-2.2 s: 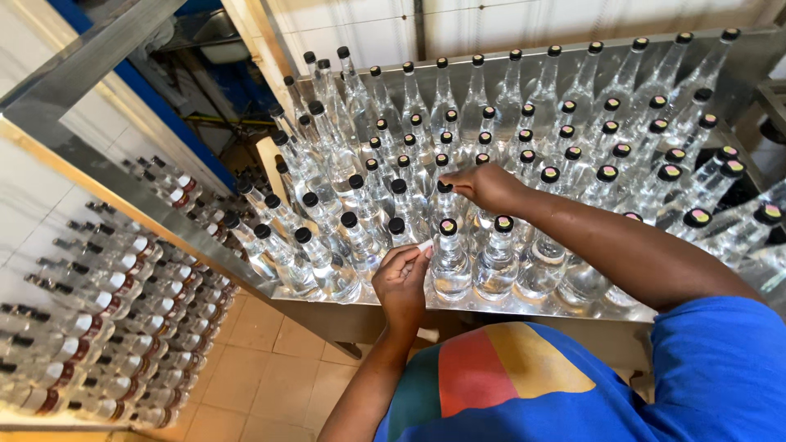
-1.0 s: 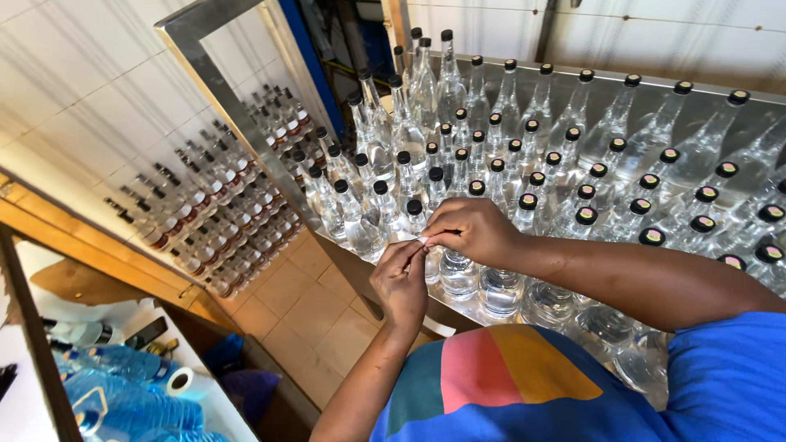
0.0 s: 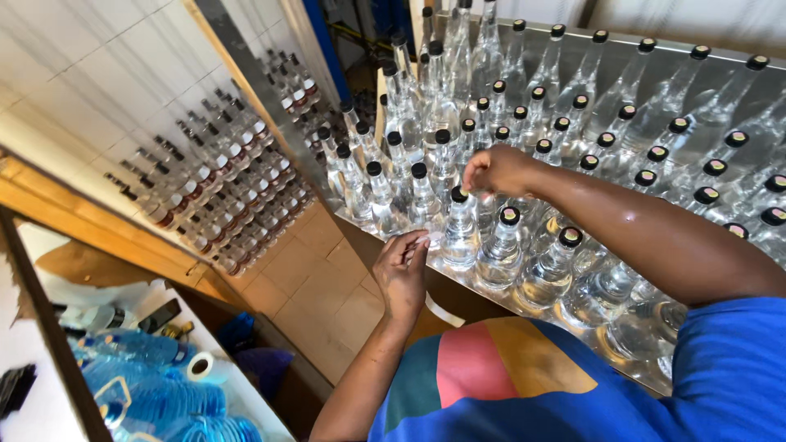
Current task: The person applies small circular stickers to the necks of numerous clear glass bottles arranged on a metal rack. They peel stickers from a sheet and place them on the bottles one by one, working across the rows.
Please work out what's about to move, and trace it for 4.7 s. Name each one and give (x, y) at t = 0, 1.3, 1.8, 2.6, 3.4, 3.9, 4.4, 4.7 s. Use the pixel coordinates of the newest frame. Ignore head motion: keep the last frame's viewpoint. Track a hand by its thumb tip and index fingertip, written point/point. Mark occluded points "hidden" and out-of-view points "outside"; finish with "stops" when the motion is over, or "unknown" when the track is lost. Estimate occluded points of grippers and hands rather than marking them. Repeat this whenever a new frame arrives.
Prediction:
white sticker backing strip: (430, 243) (369, 243) (299, 235) (201, 314) hidden hidden hidden hidden
left hand: (426, 239)/(423, 229) (338, 223)/(363, 210) (320, 257)/(320, 244) (182, 318)/(189, 301) (215, 346)/(230, 348) (209, 389)/(211, 393) outside outside
right hand: (469, 186)/(465, 185) (385, 259)/(386, 247) (265, 217)/(272, 213) (176, 295)/(156, 305) (281, 275)/(292, 287) (284, 397)/(307, 384) outside outside

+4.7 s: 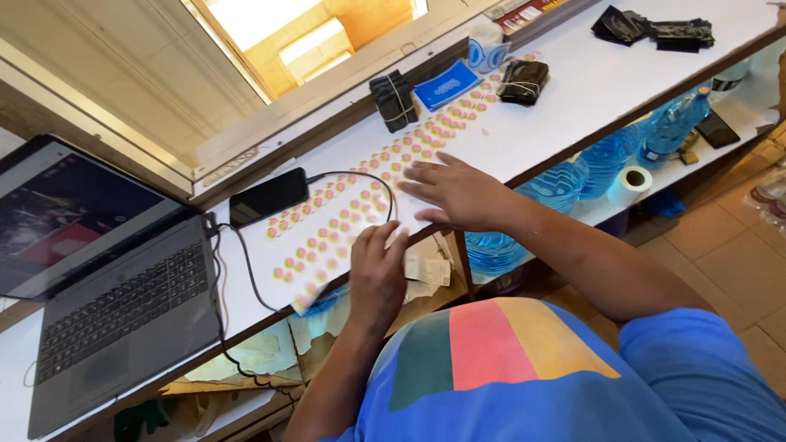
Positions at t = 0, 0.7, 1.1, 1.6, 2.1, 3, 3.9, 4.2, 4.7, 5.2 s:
strip of round pink and yellow stickers: (359, 223) (414, 199) (394, 182) (387, 164) (610, 116) outside outside outside outside outside
left hand: (391, 247)/(405, 233) (400, 260)/(378, 218) (346, 271)/(337, 235) (317, 256)/(316, 237) (407, 256)/(382, 210) outside outside outside outside outside
right hand: (416, 219)/(404, 187) (415, 193)/(427, 185) (408, 176)/(412, 163) (395, 155)/(403, 147) (594, 96)/(623, 66) outside outside outside outside outside

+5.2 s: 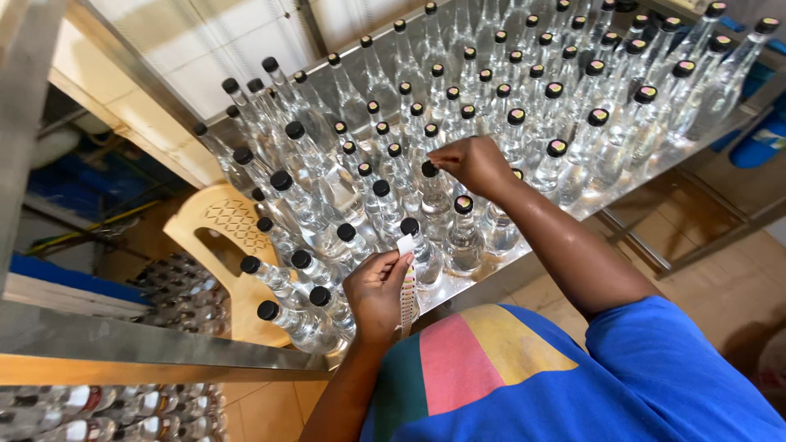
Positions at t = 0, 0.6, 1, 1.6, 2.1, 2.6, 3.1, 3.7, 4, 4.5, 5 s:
strip of round pink and yellow stickers: (407, 276) (397, 270) (405, 271) (400, 277) (402, 280) (397, 273) (385, 275) (383, 277) (385, 286) (372, 262) (358, 288)
left hand: (409, 255)/(408, 252) (396, 250)/(392, 248) (397, 241)/(392, 243) (401, 258)/(401, 253) (401, 263)/(400, 261) (397, 261)/(399, 253) (387, 259)/(382, 252) (386, 252)/(382, 253) (390, 258)/(385, 251) (374, 272)/(373, 257) (355, 267)/(351, 258)
right hand: (435, 167)/(428, 159) (446, 174)/(434, 164) (391, 255)/(385, 232) (393, 255)/(381, 249) (406, 274)/(388, 249) (414, 231)/(403, 226) (411, 234)/(402, 226) (387, 272)/(377, 243) (385, 264)/(377, 248) (390, 203)/(383, 211) (396, 191)/(377, 184)

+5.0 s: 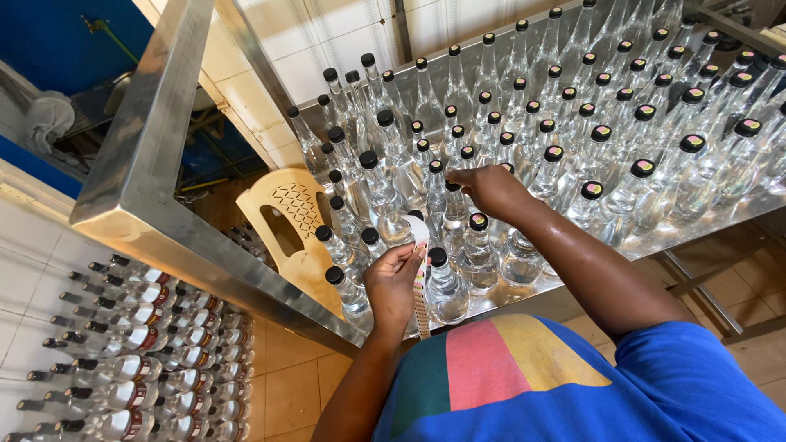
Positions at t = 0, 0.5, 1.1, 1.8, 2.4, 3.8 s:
strip of round pink and yellow stickers: (420, 273) (424, 268) (419, 264) (396, 288) (420, 283) (439, 297)
left hand: (420, 252)/(418, 244) (420, 246)/(418, 246) (420, 269)/(417, 256) (396, 273)/(391, 267) (425, 265)/(423, 261) (440, 286)/(439, 284)
right hand: (466, 192)/(449, 182) (453, 192)/(453, 168) (422, 237)/(414, 241) (423, 227)/(406, 216) (418, 268)/(411, 251) (446, 247)/(434, 253)

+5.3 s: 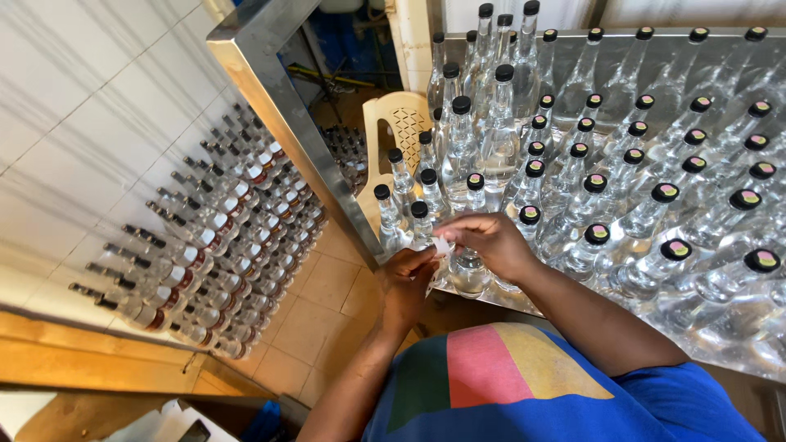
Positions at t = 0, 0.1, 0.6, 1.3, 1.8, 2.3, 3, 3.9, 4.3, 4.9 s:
strip of round pink and yellow stickers: (440, 252) (428, 244) (385, 245) (384, 253) (392, 239) (389, 245) (381, 247) (375, 241) (381, 242) (371, 237)
left hand: (435, 265)/(433, 249) (426, 262)/(423, 246) (388, 237)/(386, 225) (404, 242)/(405, 237) (396, 241)/(400, 231) (394, 238)/(392, 231) (390, 230)/(390, 231) (381, 243)/(381, 241) (390, 238)/(387, 239) (387, 232)/(391, 227)
right hand: (445, 235)/(435, 228) (445, 220)/(440, 214) (421, 218)/(418, 209) (380, 242)/(385, 224) (404, 211)/(403, 214) (437, 187)/(431, 175) (374, 238)/(369, 208) (393, 204)/(386, 189) (406, 209)/(387, 192) (371, 217)/(365, 220)

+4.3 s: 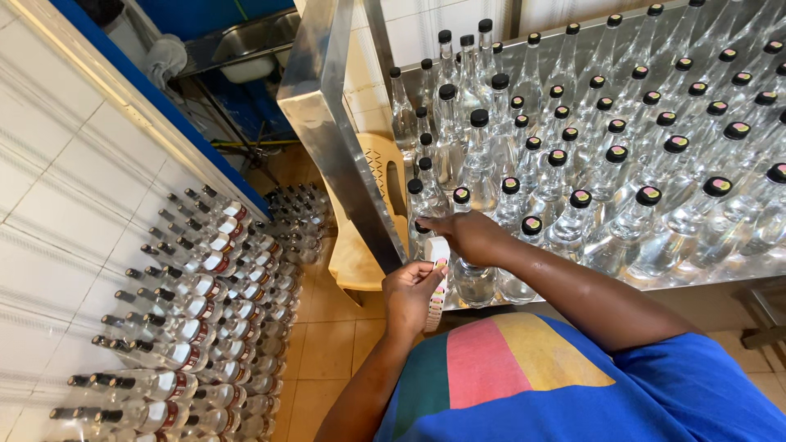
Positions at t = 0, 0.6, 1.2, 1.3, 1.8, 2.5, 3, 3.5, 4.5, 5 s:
strip of round pink and yellow stickers: (437, 276) (437, 273) (426, 263) (427, 258) (428, 271) (459, 249) (493, 201) (472, 211) (442, 259) (265, 304)
left hand: (446, 269)/(441, 271) (444, 263)/(446, 257) (427, 267)/(429, 251) (429, 268)/(431, 253) (429, 278)/(434, 267) (460, 212)/(461, 217) (499, 193)/(500, 187) (473, 192)/(463, 176) (435, 240)/(434, 251) (278, 276)/(275, 266)
right hand: (447, 235)/(420, 224) (440, 251)/(433, 256) (435, 216)/(426, 220) (426, 195)/(419, 195) (433, 199)/(411, 183) (437, 200)/(436, 187) (496, 181)/(483, 181) (483, 116)/(475, 105) (439, 241)/(432, 217) (261, 272)/(252, 258)

